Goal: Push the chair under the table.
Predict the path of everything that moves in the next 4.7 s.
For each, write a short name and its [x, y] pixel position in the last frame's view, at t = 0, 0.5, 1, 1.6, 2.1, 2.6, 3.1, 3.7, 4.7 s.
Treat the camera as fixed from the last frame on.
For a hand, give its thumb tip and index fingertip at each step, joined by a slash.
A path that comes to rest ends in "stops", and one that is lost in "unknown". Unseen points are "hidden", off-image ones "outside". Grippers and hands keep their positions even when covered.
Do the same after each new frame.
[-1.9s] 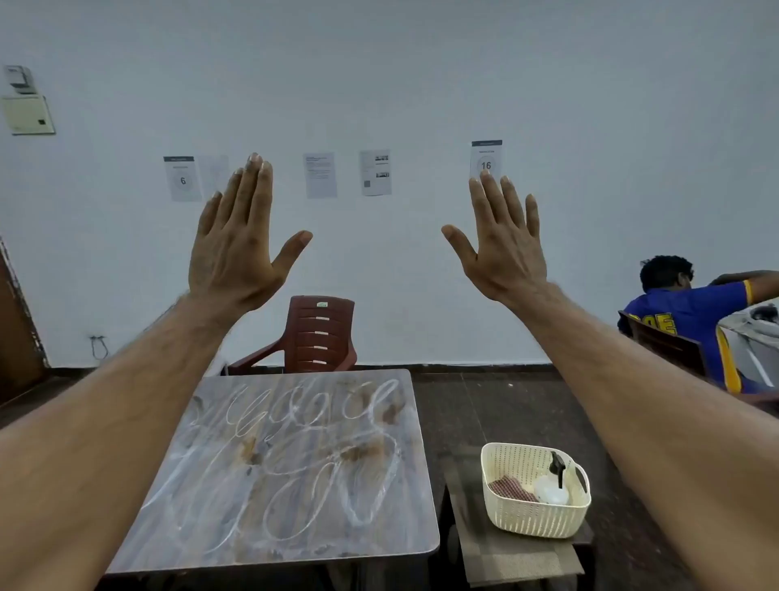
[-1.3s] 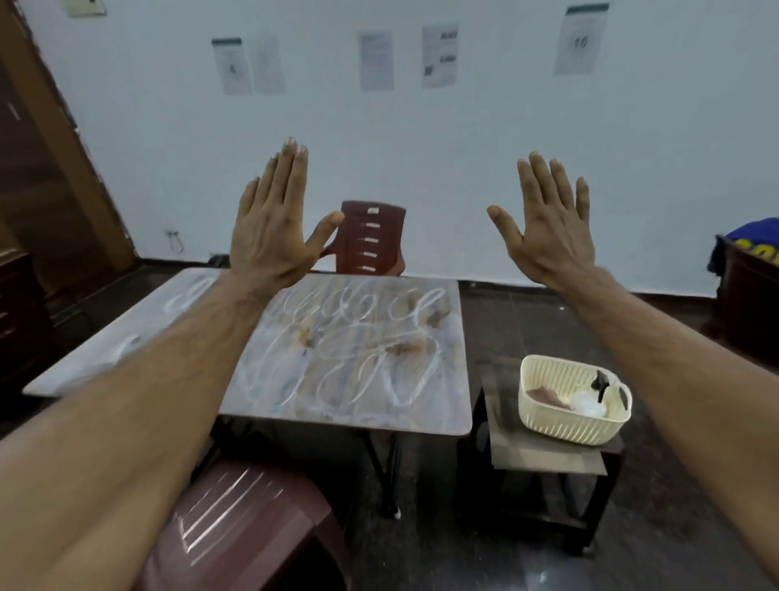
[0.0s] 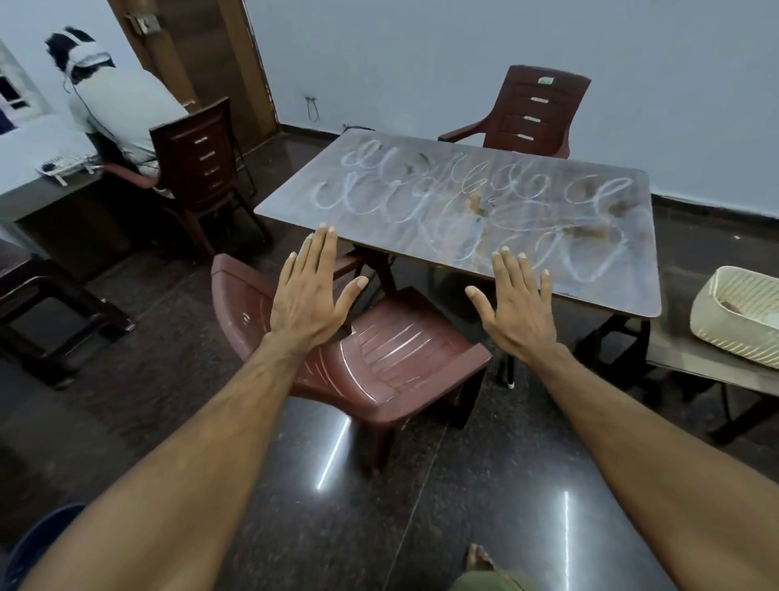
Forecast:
maroon plastic armchair: [359, 359] [359, 359] [359, 359] [359, 359] [375, 375] [378, 369] [375, 369] [370, 377] [391, 368]
left hand: [361, 277]/[329, 230] [289, 260]/[262, 224] [271, 234]/[254, 206] [251, 238]/[258, 220] [251, 268]/[252, 258] [253, 267]/[246, 268] [246, 280]/[247, 285] [241, 291]/[240, 295] [267, 317]/[272, 314]
right hand: [473, 287]/[498, 255] [401, 270]/[426, 247] [382, 257]/[409, 242] [349, 292]/[386, 289] [321, 357]/[353, 369] [309, 377]/[314, 381] [302, 391]/[312, 392] [297, 384]/[310, 396] [398, 375]/[401, 379]

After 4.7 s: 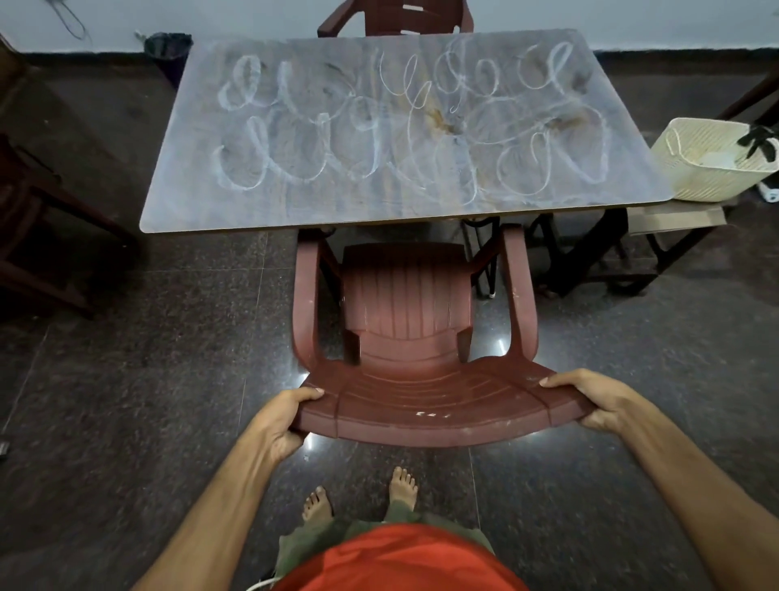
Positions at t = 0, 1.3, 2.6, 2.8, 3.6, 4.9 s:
maroon plastic armchair: [411, 344] [426, 326] [429, 322] [432, 318] stops
left hand: [326, 399]/[332, 393] [364, 364]/[365, 357] [364, 392]/[384, 381] [369, 383]/[390, 372] [366, 373]/[389, 362] [380, 367]/[397, 338]
right hand: [539, 391]/[530, 388] [565, 351]/[557, 353] [579, 361]/[561, 355] [583, 357]/[568, 356] [573, 346]/[562, 345] [554, 360]/[550, 345]

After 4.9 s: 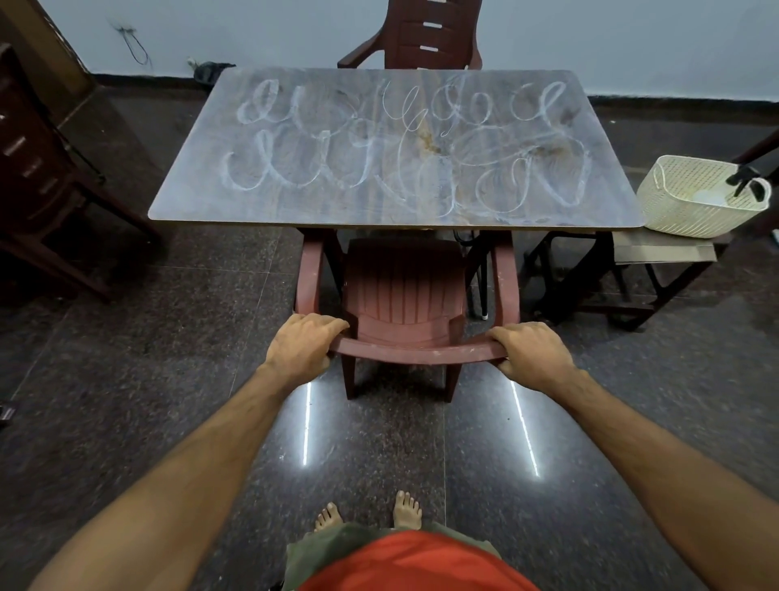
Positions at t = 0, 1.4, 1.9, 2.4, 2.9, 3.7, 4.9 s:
left hand: [325, 346]/[345, 322] [318, 317]/[291, 290] [212, 289]/[186, 254] [95, 231]/[73, 196] [71, 168]/[51, 138] [57, 75]/[51, 49] outside
right hand: [491, 356]/[490, 342] [406, 310]/[422, 293] [285, 272]/[312, 239] [170, 226]/[212, 198] [128, 159]/[161, 137] [112, 81]/[145, 68] outside

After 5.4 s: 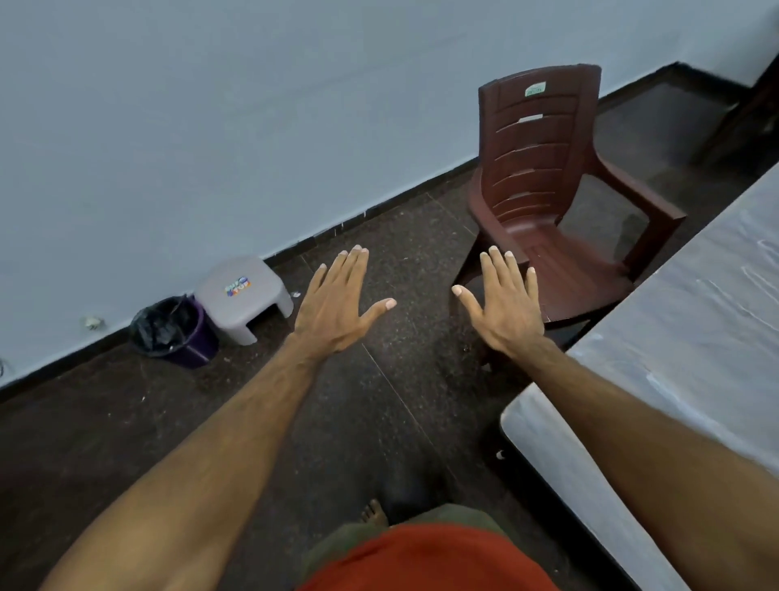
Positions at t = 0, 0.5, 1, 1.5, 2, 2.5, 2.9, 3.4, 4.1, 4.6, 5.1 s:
left hand: [391, 297]/[360, 249] [382, 197]/[370, 165] [394, 131]/[391, 108] [403, 82]/[414, 65] [439, 59]/[455, 46] [488, 41]/[506, 32] [527, 44]/[554, 40] [553, 50]/[582, 51] [597, 86]/[588, 88] [589, 100]/[585, 104] [585, 102]/[580, 108]
right hand: [460, 286]/[488, 254] [440, 201]/[471, 184] [439, 135]/[470, 127] [447, 103]/[479, 106] [473, 91]/[502, 99] [511, 78]/[536, 92] [522, 97]/[538, 119] [507, 126]/[501, 151] [496, 144]/[492, 139] [496, 126]/[487, 134] [494, 134]/[486, 140]

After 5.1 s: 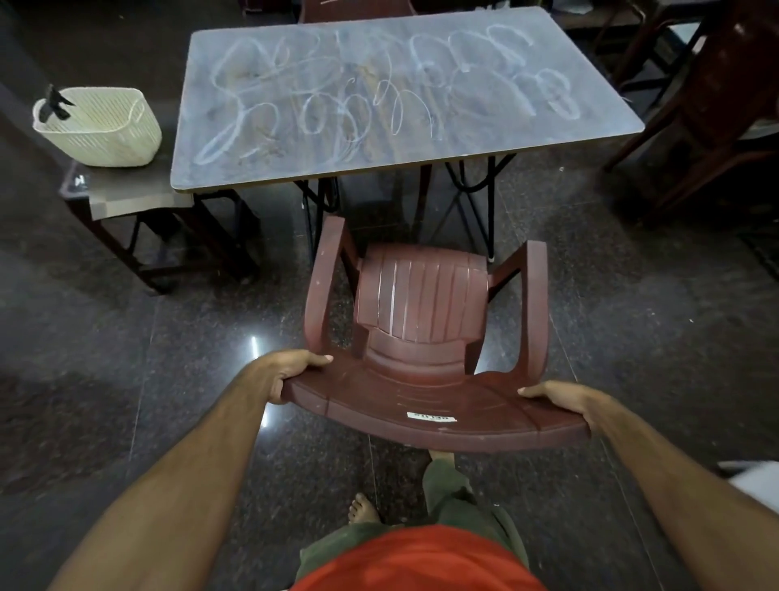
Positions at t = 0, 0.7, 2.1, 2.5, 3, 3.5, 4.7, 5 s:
maroon plastic armchair with sticker: [417, 347] [440, 319] [439, 270] [442, 265] stops
left hand: [335, 365]/[330, 378] [366, 363]/[368, 367] [386, 290]/[386, 295] [419, 262]/[395, 252] [403, 299]/[421, 283] [405, 302]/[425, 287] [404, 306]/[420, 294] [408, 299]/[422, 292]
right hand: [518, 395]/[520, 410] [547, 346]/[555, 353] [545, 258]/[548, 272] [539, 245]/[541, 248] [551, 289]/[527, 267] [570, 267]/[535, 260] [568, 267]/[543, 263] [568, 264]/[545, 260]

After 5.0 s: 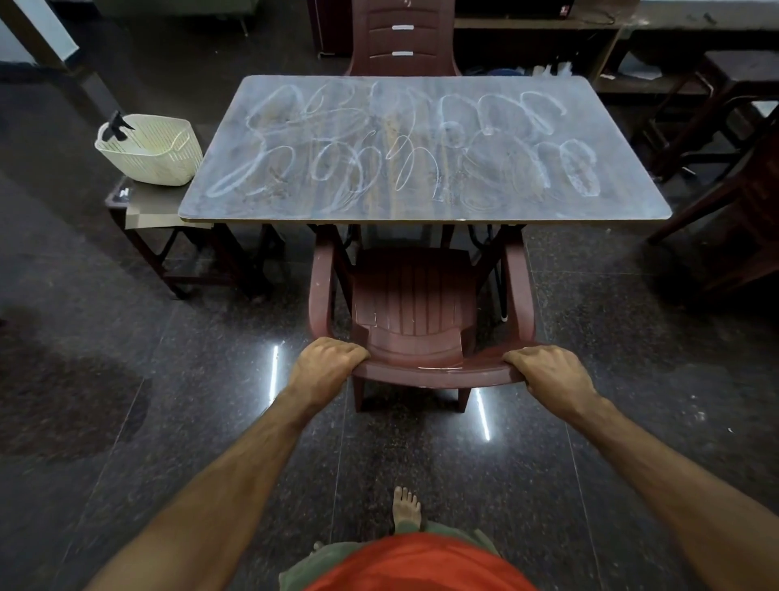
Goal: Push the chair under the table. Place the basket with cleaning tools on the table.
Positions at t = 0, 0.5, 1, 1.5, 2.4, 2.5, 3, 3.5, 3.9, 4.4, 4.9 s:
maroon plastic armchair with sticker: [414, 327] [414, 324] [414, 324] [417, 327] [416, 321] [416, 321] [416, 318] [416, 311] stops
left hand: [346, 370]/[362, 364] [337, 365]/[355, 357] [348, 361]/[362, 360] [357, 360]/[368, 359] [337, 365]/[357, 359] [349, 367]/[361, 357] [368, 369]/[349, 333] [242, 360]/[224, 323] [134, 358]/[116, 314] [90, 302]/[72, 267] [87, 224]/[71, 205]
right hand: [528, 364]/[506, 353] [514, 355]/[496, 348] [523, 354]/[504, 350] [532, 364]/[513, 356] [529, 369]/[512, 359] [508, 371]/[498, 353] [422, 369]/[449, 377] [313, 349]/[340, 321] [199, 335]/[247, 298] [160, 282]/[196, 249] [156, 206]/[186, 196]

